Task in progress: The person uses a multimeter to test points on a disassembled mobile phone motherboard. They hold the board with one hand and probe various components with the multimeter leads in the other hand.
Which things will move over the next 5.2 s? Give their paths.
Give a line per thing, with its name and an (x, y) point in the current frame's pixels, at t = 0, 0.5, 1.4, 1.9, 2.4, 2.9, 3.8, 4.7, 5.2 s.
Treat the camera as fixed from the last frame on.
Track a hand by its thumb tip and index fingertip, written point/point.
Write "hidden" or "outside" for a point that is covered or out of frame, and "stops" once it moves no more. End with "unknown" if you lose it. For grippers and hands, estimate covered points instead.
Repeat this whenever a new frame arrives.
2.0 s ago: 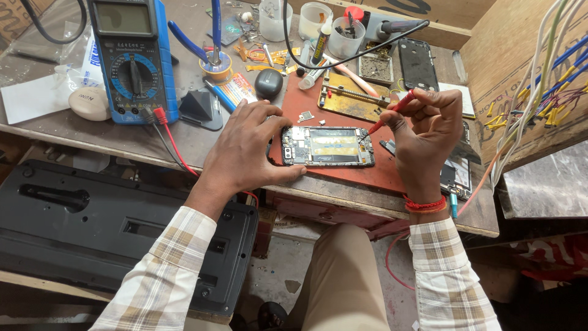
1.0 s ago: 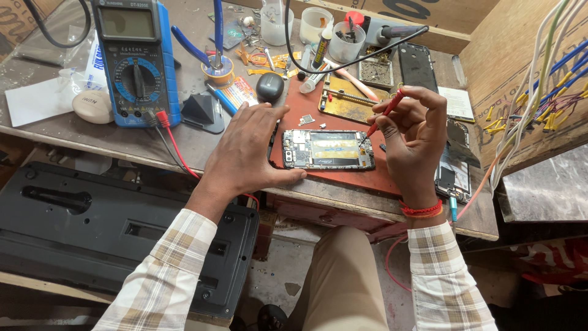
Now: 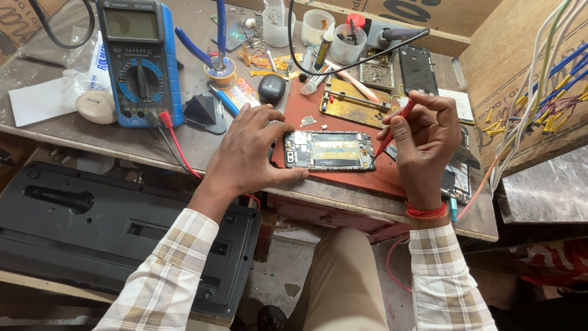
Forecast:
red precision screwdriver: (392, 131) (389, 131) (385, 134) (386, 133) (385, 133) (385, 132) (387, 131) (343, 99) (334, 101)
right hand: (395, 115)/(411, 102) (390, 117)/(407, 98) (387, 122)/(395, 103) (388, 122)/(397, 99) (374, 128)/(394, 95) (380, 128)/(398, 91) (387, 125)/(399, 90) (341, 92)/(361, 61) (332, 97)/(347, 68)

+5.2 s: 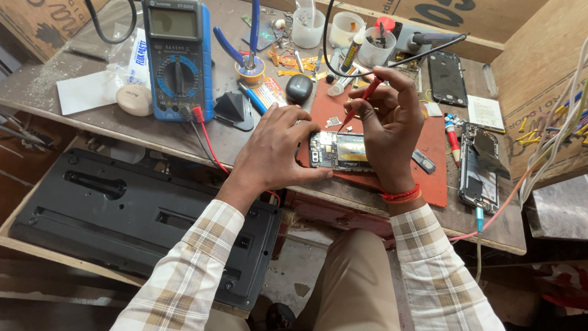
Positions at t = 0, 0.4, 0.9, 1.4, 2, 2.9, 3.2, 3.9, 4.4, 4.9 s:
red precision screwdriver: (359, 104) (356, 106) (356, 106) (353, 107) (354, 109) (351, 109) stops
right hand: (357, 99)/(375, 71) (352, 101)/(370, 71) (350, 101)/(369, 71) (354, 103)/(361, 77) (346, 104)/(368, 86) (344, 101)/(359, 77) (347, 106)/(351, 80) (340, 103)/(360, 85) (342, 107)/(363, 92) (345, 106)/(369, 94)

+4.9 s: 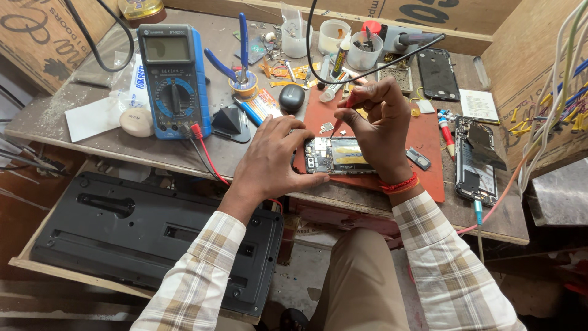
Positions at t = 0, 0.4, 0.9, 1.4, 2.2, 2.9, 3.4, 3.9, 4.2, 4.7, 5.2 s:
red precision screwdriver: (344, 114) (345, 112) (477, 125) (453, 144) (447, 142) (449, 142) (451, 137) (434, 127) stops
right hand: (339, 110)/(361, 97) (343, 101)/(364, 90) (499, 110)/(524, 110) (467, 131)/(489, 129) (458, 131)/(478, 127) (463, 130)/(485, 128) (463, 126)/(486, 122) (444, 110)/(463, 103) (441, 112)/(460, 105) (444, 111)/(462, 105) (448, 111)/(470, 102)

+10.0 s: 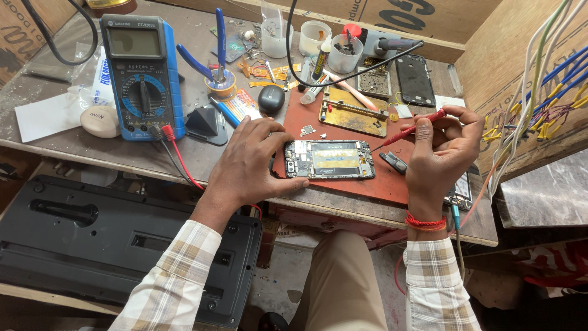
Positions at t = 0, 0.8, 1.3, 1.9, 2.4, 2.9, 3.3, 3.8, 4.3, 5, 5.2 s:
red precision screwdriver: (409, 131) (407, 131) (408, 131) (389, 130) (389, 130) (392, 129) (391, 128) (393, 130) stops
right hand: (422, 116)/(443, 110) (421, 116)/(443, 108) (420, 116)/(442, 109) (390, 126)/(409, 108) (387, 123)/(408, 108) (389, 122)/(409, 107) (385, 122)/(409, 107) (391, 121)/(415, 111) (404, 117)/(417, 109) (396, 119)/(417, 108) (394, 116)/(417, 106)

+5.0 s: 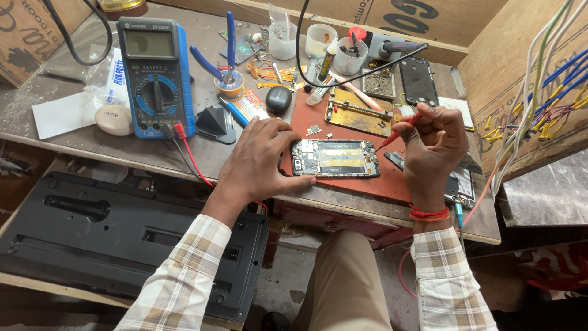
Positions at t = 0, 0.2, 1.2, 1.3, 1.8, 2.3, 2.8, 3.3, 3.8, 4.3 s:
red precision screwdriver: (399, 131) (400, 131) (389, 127) (391, 125) (395, 125) (391, 126) (409, 129) (442, 142) (439, 143) (444, 145)
right hand: (400, 119)/(420, 109) (398, 116)/(420, 107) (386, 121)/(402, 101) (387, 119)/(405, 100) (388, 111)/(411, 98) (390, 122)/(405, 100) (414, 122)/(439, 106) (450, 134)/(475, 124) (445, 133)/(471, 126) (451, 132)/(477, 128)

